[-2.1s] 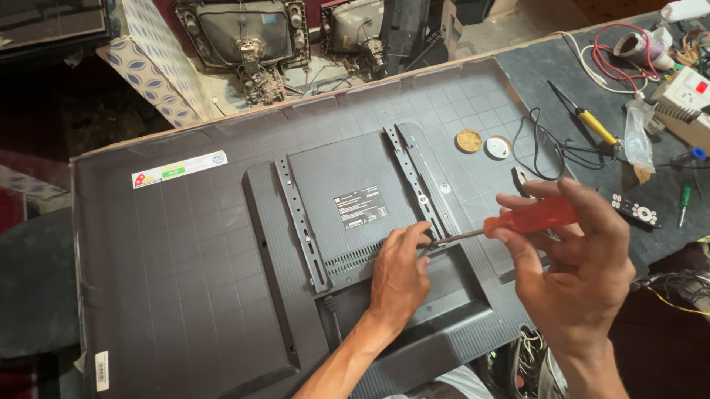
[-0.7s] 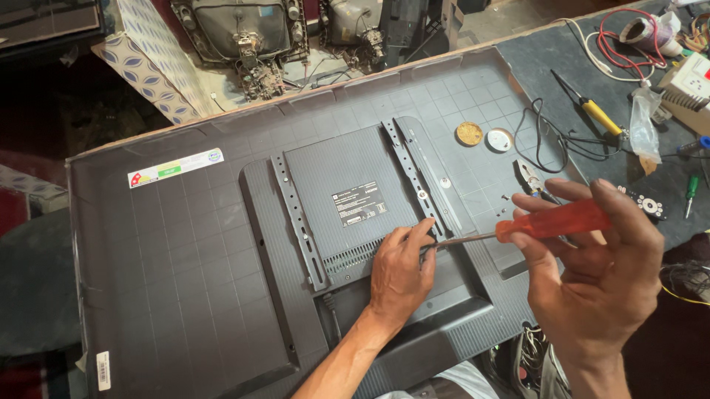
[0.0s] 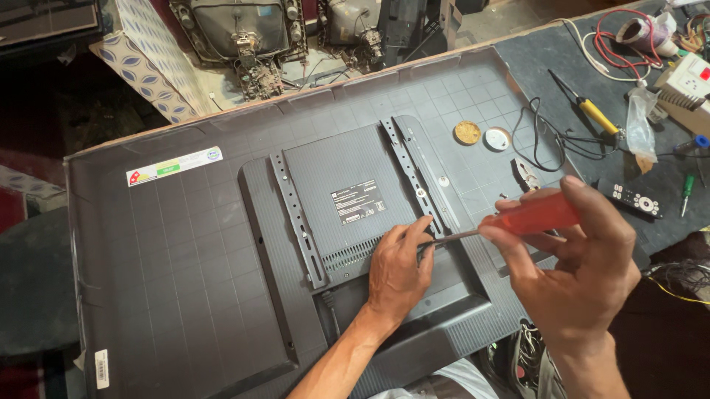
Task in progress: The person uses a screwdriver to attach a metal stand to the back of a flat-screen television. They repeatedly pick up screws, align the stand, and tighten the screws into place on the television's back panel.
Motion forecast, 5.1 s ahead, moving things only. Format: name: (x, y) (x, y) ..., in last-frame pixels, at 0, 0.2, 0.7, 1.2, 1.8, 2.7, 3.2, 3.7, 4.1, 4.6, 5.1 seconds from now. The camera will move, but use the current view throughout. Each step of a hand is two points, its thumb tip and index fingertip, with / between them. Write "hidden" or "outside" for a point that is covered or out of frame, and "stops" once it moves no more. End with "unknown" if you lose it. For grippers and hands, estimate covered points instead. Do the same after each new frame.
red-handled screwdriver: (504, 225) (499, 219) (493, 222) (498, 214) (496, 220) (491, 213) (492, 211) (490, 205) (496, 208) (494, 213) (492, 212)
left hand: (431, 250)/(429, 217) (431, 253)/(429, 217) (429, 252)/(428, 213) (428, 252)/(427, 212) (427, 255)/(425, 209) (420, 252)/(426, 222) (421, 254)/(423, 230) stops
right hand: (493, 222)/(570, 179) (492, 227)/(563, 162) (486, 224)/(543, 165) (498, 224)/(559, 158) (492, 220)/(549, 155) (477, 227)/(540, 152) (479, 225)/(538, 147) (483, 216)/(537, 142) (476, 212)/(542, 141) (481, 214)/(538, 152) (488, 206)/(530, 146)

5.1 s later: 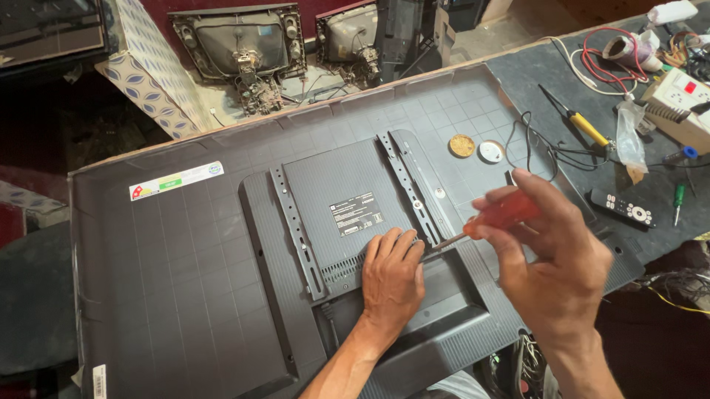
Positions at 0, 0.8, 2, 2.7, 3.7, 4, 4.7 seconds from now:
red-handled screwdriver: (484, 224) (610, 233) (660, 223) (601, 175) (552, 151) (549, 137) (503, 93)
small dark screw: hidden hidden hidden (432, 177) (428, 190) (431, 168) (428, 122)
left hand: (418, 263)/(420, 242) (419, 234)/(407, 200) (494, 163)/(492, 167) (428, 177)/(428, 173) (425, 190)/(425, 186) (428, 177)/(414, 162) (421, 186)/(386, 162)
right hand: (481, 218)/(518, 161) (606, 228)/(654, 206) (668, 219)/(689, 214) (632, 175)/(650, 166) (581, 143)/(588, 128) (566, 132)/(581, 106) (497, 97)/(561, 45)

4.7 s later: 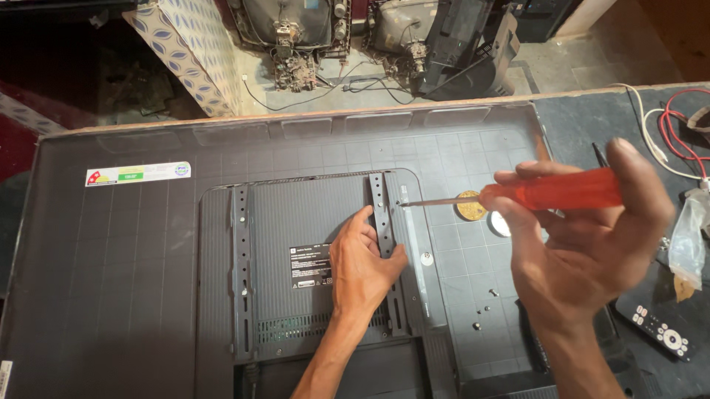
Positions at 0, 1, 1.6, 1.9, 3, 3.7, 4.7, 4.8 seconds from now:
red-handled screwdriver: (510, 196) (452, 160) (446, 141) (441, 141) (452, 145) (450, 145) (444, 148) (444, 150)
left hand: (401, 249)/(370, 208) (410, 233)/(391, 184) (406, 234)/(391, 182) (404, 235)/(397, 191) (403, 234)/(390, 182) (403, 235)/(395, 186) (403, 232)/(378, 173) (402, 232)/(373, 171)
right hand: (505, 192)/(609, 166) (446, 161)/(478, 87) (424, 161)/(461, 65) (419, 155)/(453, 66) (426, 149)/(474, 70) (436, 151)/(474, 68) (421, 156)/(466, 74) (415, 165)/(466, 78)

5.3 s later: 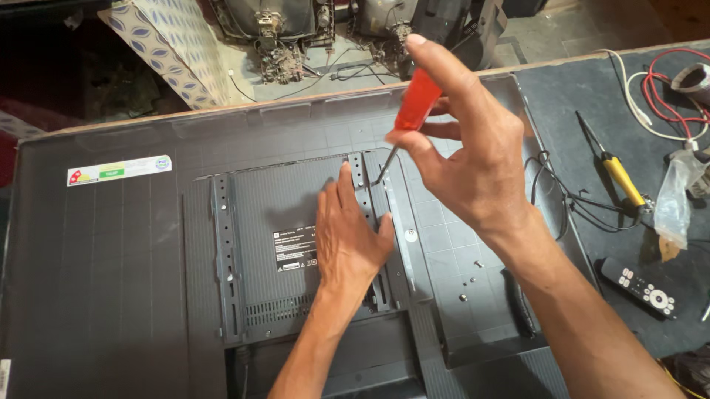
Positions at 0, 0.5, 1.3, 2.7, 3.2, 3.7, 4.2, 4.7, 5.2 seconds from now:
red-handled screwdriver: (408, 120) (413, 113) (491, 94) hidden (424, 270) (404, 233) (456, 270) outside outside
small dark screw: (376, 183) (400, 175) hidden hidden hidden hidden hidden hidden hidden
left hand: (387, 219)/(344, 168) (381, 217)/(339, 182) (373, 214)/(344, 189) unknown
right hand: (385, 135)/(419, 45) (390, 135)/(415, 49) (462, 96)/(552, 3) (407, 259)/(415, 258) (403, 264)/(424, 253) (375, 238)/(401, 225) (418, 264)/(443, 240) outside/(502, 390) outside

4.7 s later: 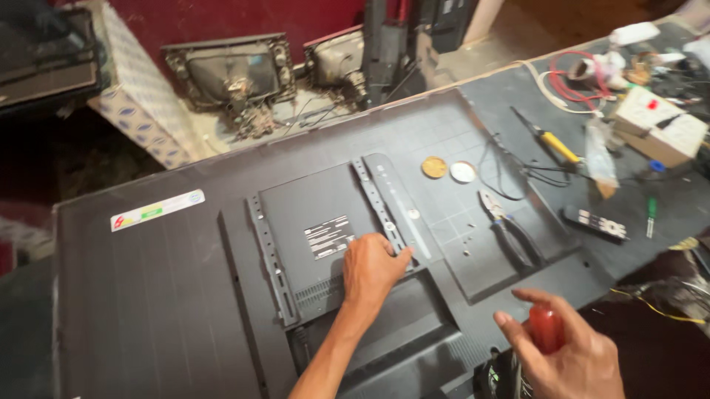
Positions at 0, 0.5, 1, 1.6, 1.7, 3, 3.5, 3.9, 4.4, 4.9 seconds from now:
red-handled screwdriver: (544, 327) (634, 360) outside (657, 138) (536, 140) (419, 165) (423, 158) (423, 159) (413, 166) (412, 162)
left hand: (406, 251)/(386, 258) (385, 230)/(372, 226) (383, 229)/(377, 222) (393, 223)/(357, 193) (400, 224)/(377, 188) (402, 223)/(398, 199) stops
right hand: (497, 322)/(518, 298) (587, 347)/(618, 319) outside (613, 166)/(693, 82) (516, 167)/(567, 98) (412, 183)/(410, 130) (417, 170)/(421, 126) (415, 170)/(419, 121) (409, 174)/(404, 124) (408, 176)/(403, 122)

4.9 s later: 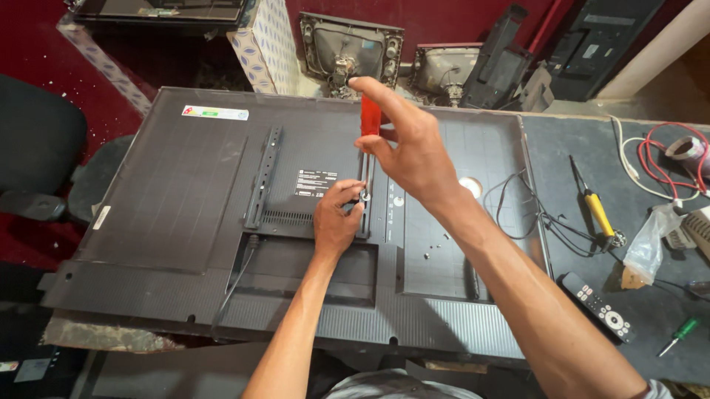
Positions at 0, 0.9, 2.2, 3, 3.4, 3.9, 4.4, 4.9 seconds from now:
red-handled screwdriver: (369, 130) (375, 142) (649, 249) (627, 208) stops
round tin lid, green with white inside: (470, 187) (470, 187) (470, 187) (470, 187) (459, 190) (459, 162) (442, 169) (447, 171)
left hand: (363, 197)/(367, 176) (359, 201)/(366, 179) (467, 262)/(476, 240) (431, 222)/(431, 190) (422, 194)/(421, 150) (417, 201)/(407, 163) (414, 201)/(406, 166) (444, 195)/(434, 158)
right hand: (363, 141)/(357, 82) (365, 149)/(368, 91) (647, 263)/(665, 259) (528, 224)/(529, 216) (459, 203)/(459, 173) (452, 169)/(465, 157) (434, 187)/(441, 162) (443, 183)/(447, 157)

